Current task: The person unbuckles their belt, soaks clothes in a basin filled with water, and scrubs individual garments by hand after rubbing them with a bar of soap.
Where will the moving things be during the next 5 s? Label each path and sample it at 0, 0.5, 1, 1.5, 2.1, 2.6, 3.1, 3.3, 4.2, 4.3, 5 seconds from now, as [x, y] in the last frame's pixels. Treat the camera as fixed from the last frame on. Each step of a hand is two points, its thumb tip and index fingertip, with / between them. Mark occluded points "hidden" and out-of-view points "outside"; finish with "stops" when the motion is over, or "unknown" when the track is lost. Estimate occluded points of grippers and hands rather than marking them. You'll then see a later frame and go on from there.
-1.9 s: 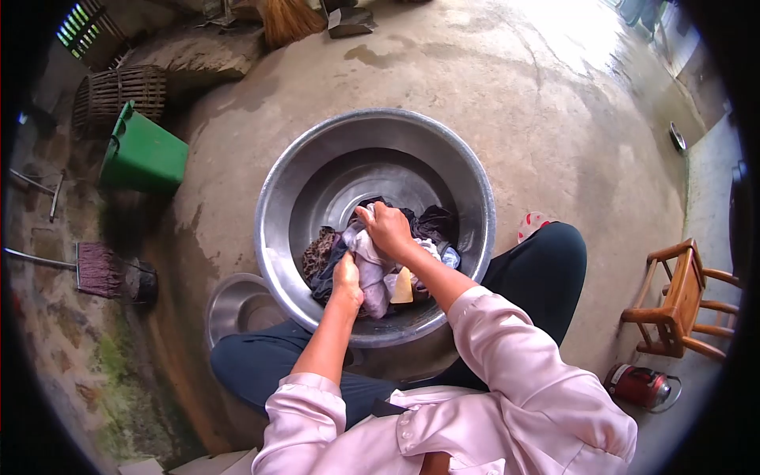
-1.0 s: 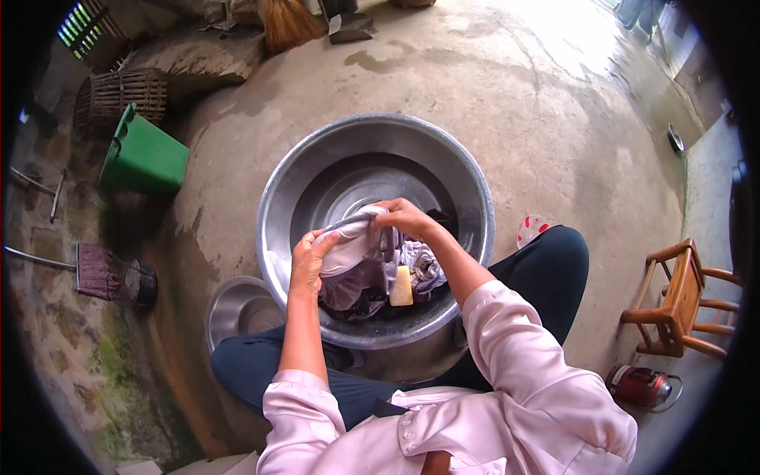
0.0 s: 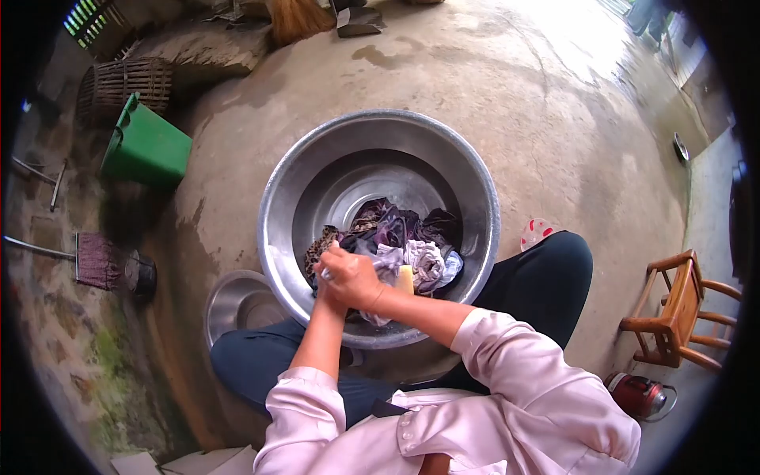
light purple bra: [370, 275] [374, 273] [371, 275] [367, 277] [355, 236] [355, 257] [369, 285] [371, 284] [362, 263] [361, 263] [375, 263]
left hand: [344, 253]/[343, 252] [351, 241]/[360, 241] [346, 239]/[357, 239] [351, 238]/[363, 235] [313, 225]/[315, 229] [326, 236]/[338, 236] [343, 239]/[356, 240] [345, 239]/[358, 244] [345, 229]/[338, 229] [337, 228]/[331, 227] [316, 237]/[331, 238]
right hand: [330, 262]/[332, 256] [334, 258]/[336, 249] [340, 246]/[346, 242] [357, 224]/[364, 223] [391, 222]/[393, 225] [315, 273]/[320, 262] [338, 243]/[348, 251] [350, 233]/[356, 243] [351, 247]/[360, 230] [356, 253]/[365, 237] [303, 283]/[317, 273]

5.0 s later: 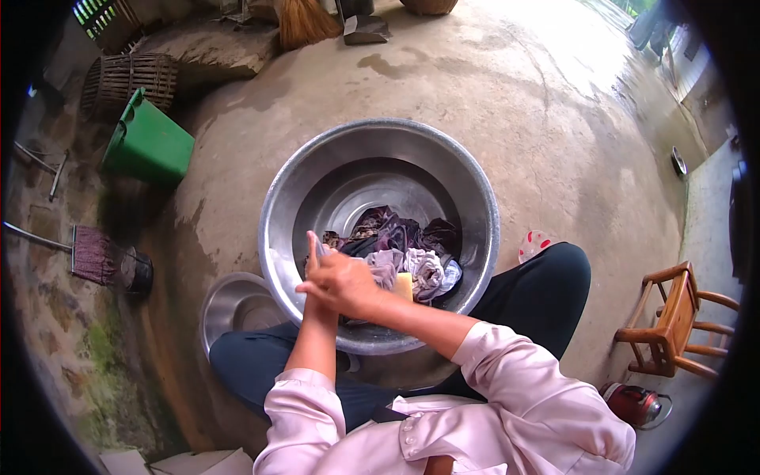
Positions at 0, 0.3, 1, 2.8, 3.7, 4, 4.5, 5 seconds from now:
light purple bra: [378, 268] [384, 273] [377, 289] [388, 273] [374, 268] [382, 269] [379, 300] [376, 293]
left hand: [319, 242]/[334, 243] [346, 247]/[357, 245] [361, 243]/[374, 244] [356, 260]/[353, 257] [337, 224]/[341, 238] [318, 233]/[328, 251] [349, 244]/[361, 250] [356, 239]/[354, 254]
right hand: [307, 285]/[322, 276] [327, 255]/[338, 264] [350, 224]/[356, 234] [324, 261]/[338, 271] [378, 210]/[375, 217] [320, 272]/[327, 265] [342, 240]/[348, 244] [357, 223]/[362, 232]

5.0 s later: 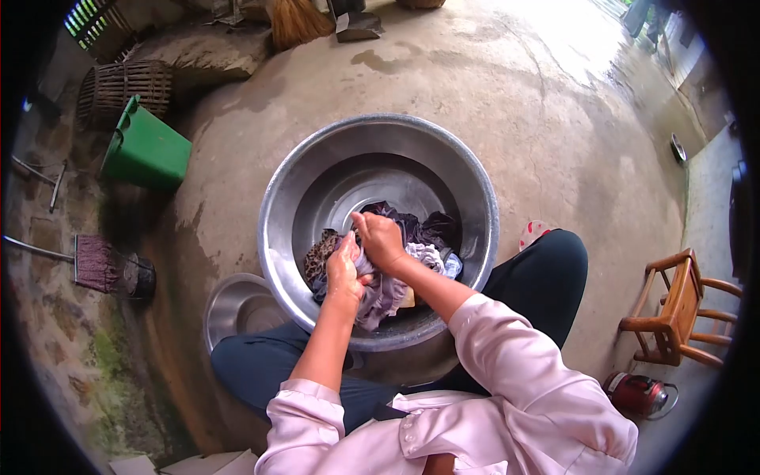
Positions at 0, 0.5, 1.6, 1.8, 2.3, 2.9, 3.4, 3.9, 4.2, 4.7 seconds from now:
light purple bra: [375, 289] [358, 281] [357, 247] [354, 259] [365, 246] [376, 258] [352, 239] [364, 245] [370, 247] [377, 254]
left hand: [353, 236]/[352, 250] [331, 250]/[319, 247] [319, 219]/[316, 226] [324, 228]/[328, 233] [320, 241]/[333, 248] [373, 245]/[368, 246] [310, 225]/[306, 238] [328, 239]/[344, 242] [340, 246]/[352, 245] [382, 258]/[376, 259]
right hand: [354, 219]/[359, 228] [375, 273]/[375, 259] [380, 204]/[377, 203] [342, 225]/[348, 221] [329, 264]/[338, 264] [355, 216]/[364, 228] [377, 212]/[371, 210] [321, 256]/[330, 255] [324, 258]/[337, 264] [362, 211]/[371, 226]

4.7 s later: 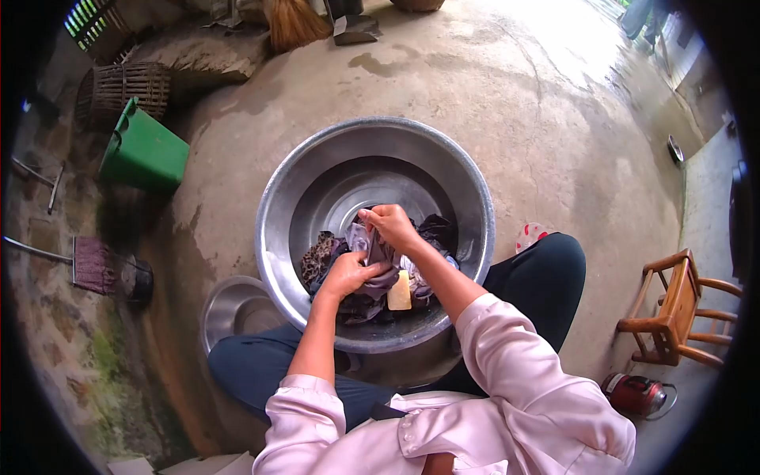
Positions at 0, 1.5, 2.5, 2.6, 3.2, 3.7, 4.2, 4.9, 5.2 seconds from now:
light purple bra: [373, 256] [371, 281] [370, 272] [365, 266] [373, 258] [373, 280] [365, 265] [378, 255] [363, 256]
left hand: [379, 261]/[372, 262] [356, 245]/[370, 244] [321, 223]/[329, 237] [296, 222]/[304, 229] [326, 235]/[340, 239] [350, 240]/[364, 248] [306, 224]/[305, 237] [345, 239]/[348, 249] [337, 214]/[349, 222]
right hand: [359, 214]/[368, 229] [344, 229]/[354, 239] [353, 235]/[364, 244] [360, 245]/[368, 249] [316, 265]/[321, 260] [344, 233]/[354, 246] [364, 242]/[364, 247] [317, 248]/[328, 254] [323, 186]/[336, 201]

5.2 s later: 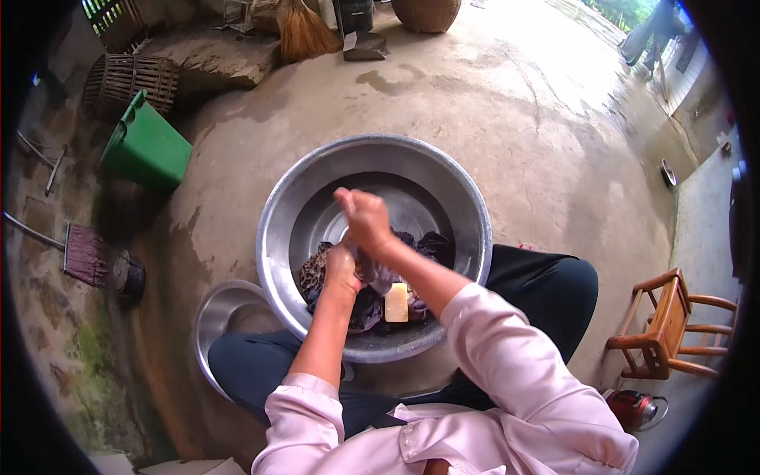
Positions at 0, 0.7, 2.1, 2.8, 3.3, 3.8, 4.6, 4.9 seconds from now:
light purple bra: [370, 264] [363, 203] [355, 208] [327, 214] [339, 203] [359, 215] [322, 215] [344, 234]
left hand: [347, 223]/[358, 231] [338, 214]/[318, 203] [328, 202]/[331, 206] [320, 214]/[338, 211] [344, 201]/[354, 198] [320, 222]/[309, 211] [310, 209]/[331, 211] [330, 210]/[346, 209]
right hand: [337, 194]/[347, 210] [393, 207]/[400, 191] [377, 191]/[380, 186] [319, 230]/[322, 221] [335, 203]/[342, 202] [385, 194]/[398, 188] [328, 220]/[324, 213] [332, 201]/[338, 207]

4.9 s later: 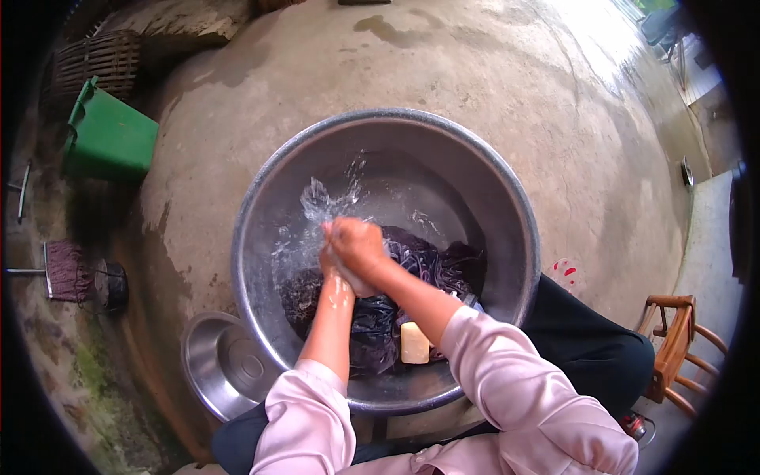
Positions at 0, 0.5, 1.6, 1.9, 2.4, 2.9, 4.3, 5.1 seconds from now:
light purple bra: [347, 268] [363, 255] [338, 232] [336, 231] [383, 209] [356, 231] [362, 256] [336, 229]
left hand: [325, 227]/[348, 225] [347, 223]/[361, 225] [325, 225]/[340, 220] [328, 237]/[346, 229] [334, 186]/[357, 178] [325, 227]/[303, 216] [320, 234]/[336, 230] [321, 246]/[310, 244]
right hand: [327, 227]/[337, 232] [347, 205]/[356, 209] [333, 209]/[345, 216] [321, 257]/[335, 260] [413, 172]/[378, 181] [399, 193]/[410, 181] [319, 244]/[328, 247] [355, 226]/[365, 221]

